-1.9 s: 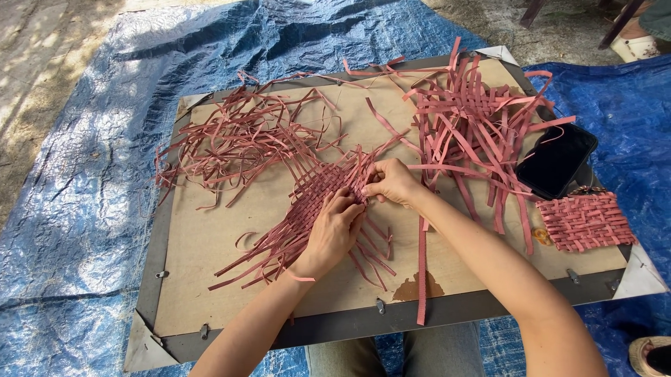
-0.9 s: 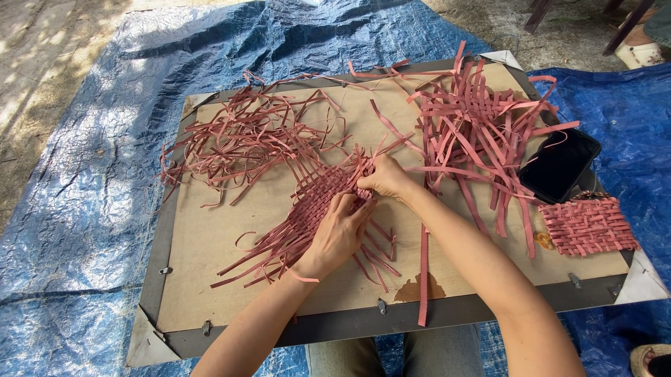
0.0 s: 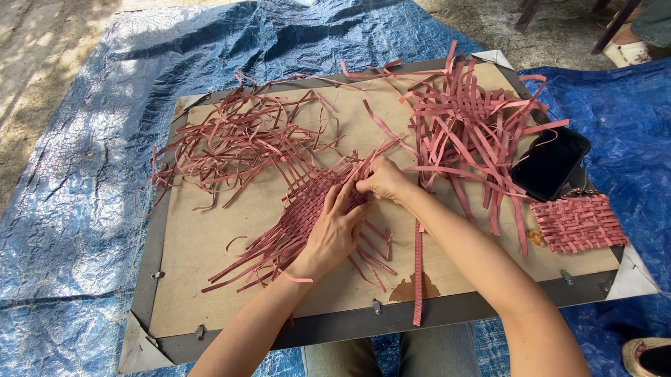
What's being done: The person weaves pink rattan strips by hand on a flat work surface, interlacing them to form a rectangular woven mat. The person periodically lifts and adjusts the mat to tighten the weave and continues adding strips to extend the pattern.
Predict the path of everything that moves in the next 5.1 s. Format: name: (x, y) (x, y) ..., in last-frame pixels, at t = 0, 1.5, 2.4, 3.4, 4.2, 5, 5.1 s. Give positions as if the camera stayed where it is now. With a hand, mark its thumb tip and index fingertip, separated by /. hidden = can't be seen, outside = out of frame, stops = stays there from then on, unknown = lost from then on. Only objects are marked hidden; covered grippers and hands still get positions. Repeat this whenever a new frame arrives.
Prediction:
right hand: (355, 188)/(364, 188) (369, 192)/(368, 184) (366, 192)/(378, 156) (353, 160)/(343, 155) (353, 171)/(339, 160) (342, 176)/(334, 167) (342, 173)/(335, 165)

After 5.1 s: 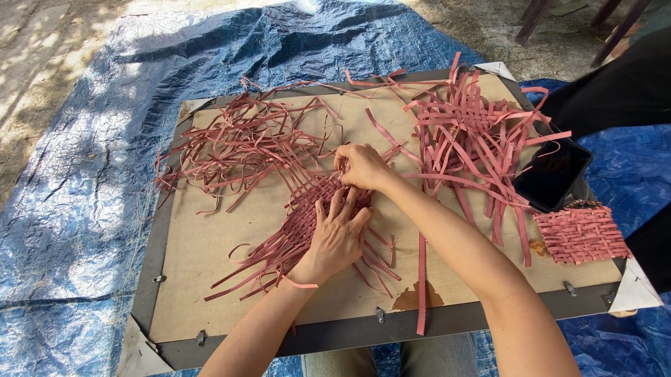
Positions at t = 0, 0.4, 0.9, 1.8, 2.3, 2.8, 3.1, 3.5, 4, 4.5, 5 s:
left hand: (360, 223)/(368, 219) (362, 224)/(366, 223) (364, 223)/(370, 223) (364, 224)/(365, 224) (366, 222)/(367, 221) (366, 224)/(371, 214) (364, 226)/(369, 215) (363, 228)/(369, 214) (355, 234)/(366, 218) stops
right hand: (346, 179)/(340, 170) (346, 182)/(337, 170) (371, 189)/(377, 187) (370, 197)/(365, 201) (359, 195)/(354, 197) (368, 195)/(362, 192) (371, 195)/(365, 191) (367, 196)/(366, 194) (370, 207)/(378, 205) (369, 189)/(368, 191) (360, 193)/(362, 192)

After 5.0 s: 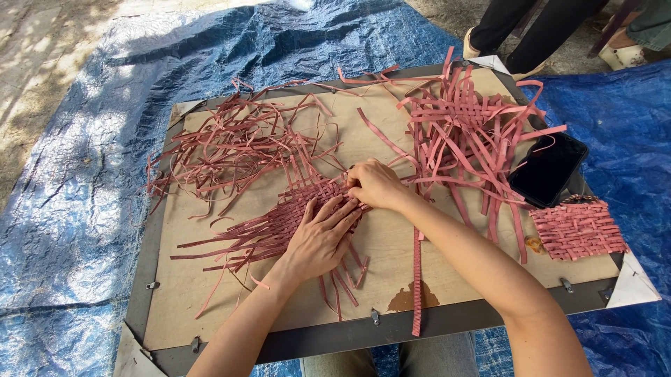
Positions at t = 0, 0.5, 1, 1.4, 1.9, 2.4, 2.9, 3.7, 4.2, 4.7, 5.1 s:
left hand: (348, 236)/(361, 210) (347, 238)/(360, 210) (317, 213)/(329, 191) (330, 211)/(342, 199) (334, 222)/(346, 207) (332, 220)/(340, 196) (333, 223)/(341, 202) (333, 224)/(341, 200) (331, 223)/(342, 200) (335, 221)/(341, 201) (337, 224)/(339, 208)
right hand: (352, 193)/(355, 192) (343, 189)/(344, 188) (340, 190)/(342, 187) (339, 188)/(342, 184) (341, 188)/(339, 184) (341, 184)/(337, 181) (346, 187)/(341, 182) (345, 182)/(343, 180) (340, 187)/(336, 184) stops

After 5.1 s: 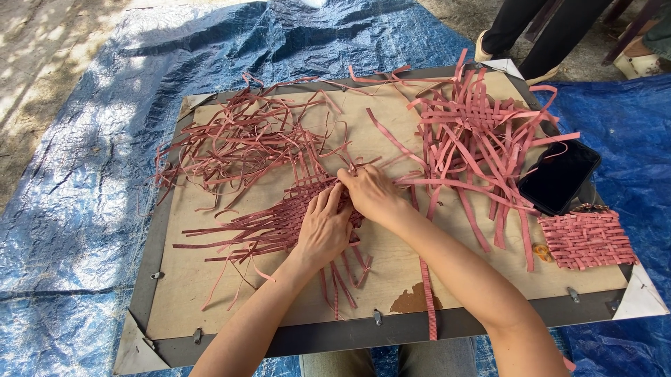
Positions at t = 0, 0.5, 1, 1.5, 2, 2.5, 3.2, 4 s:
right hand: (355, 185)/(349, 187) (351, 184)/(352, 180) (351, 184)/(345, 170) (351, 187)/(345, 160) (354, 184)/(339, 164) (347, 181)/(344, 172) (351, 174)/(343, 176) (345, 177)/(339, 182)

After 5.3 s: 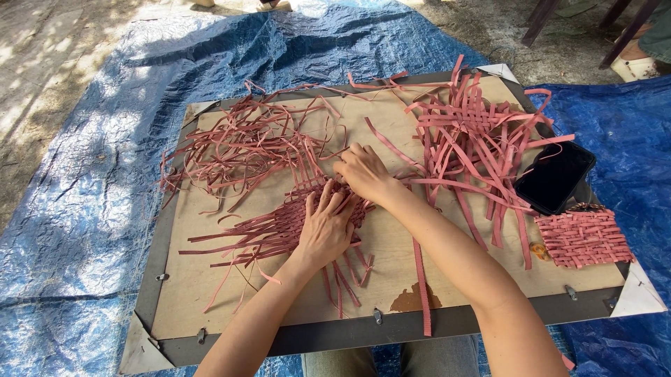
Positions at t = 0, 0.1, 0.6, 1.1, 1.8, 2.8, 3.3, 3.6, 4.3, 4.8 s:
left hand: (347, 223)/(355, 200) (347, 222)/(357, 199) (347, 225)/(356, 199) (345, 226)/(362, 205) (362, 226)/(360, 205) (362, 233)/(358, 206) stops
right hand: (345, 176)/(341, 172) (342, 171)/(341, 172) (349, 179)/(352, 182) (351, 186)/(346, 188) (348, 174)/(339, 170) (349, 177)/(341, 172) (351, 181)/(349, 187) (354, 182)/(345, 185) (351, 186)/(344, 185) (351, 208)/(350, 186)

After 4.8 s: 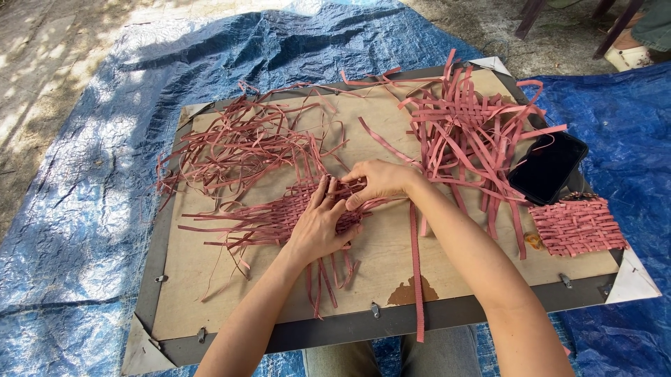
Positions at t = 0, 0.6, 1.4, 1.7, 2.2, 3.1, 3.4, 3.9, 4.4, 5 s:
partly woven pink mat with loose ends: (316, 212) (320, 206) (318, 199) (316, 192) (316, 183) (313, 175) (313, 174) stops
left hand: (362, 229)/(349, 207) (361, 223)/(353, 202) (294, 217)/(302, 207) (294, 198)/(303, 195) (290, 191)/(295, 183) (258, 192)/(280, 181) (240, 180)/(260, 166) (256, 183)/(260, 184) (271, 186)/(270, 182) (271, 190)/(271, 187)
right hand: (346, 204)/(345, 183) (358, 199)/(351, 190) (359, 202)/(351, 184) (358, 197)/(354, 177) (357, 182)/(355, 158) (354, 177)/(356, 152) (354, 178)/(356, 152) (355, 174)/(360, 148) (356, 172)/(361, 147) (352, 177)/(357, 151)

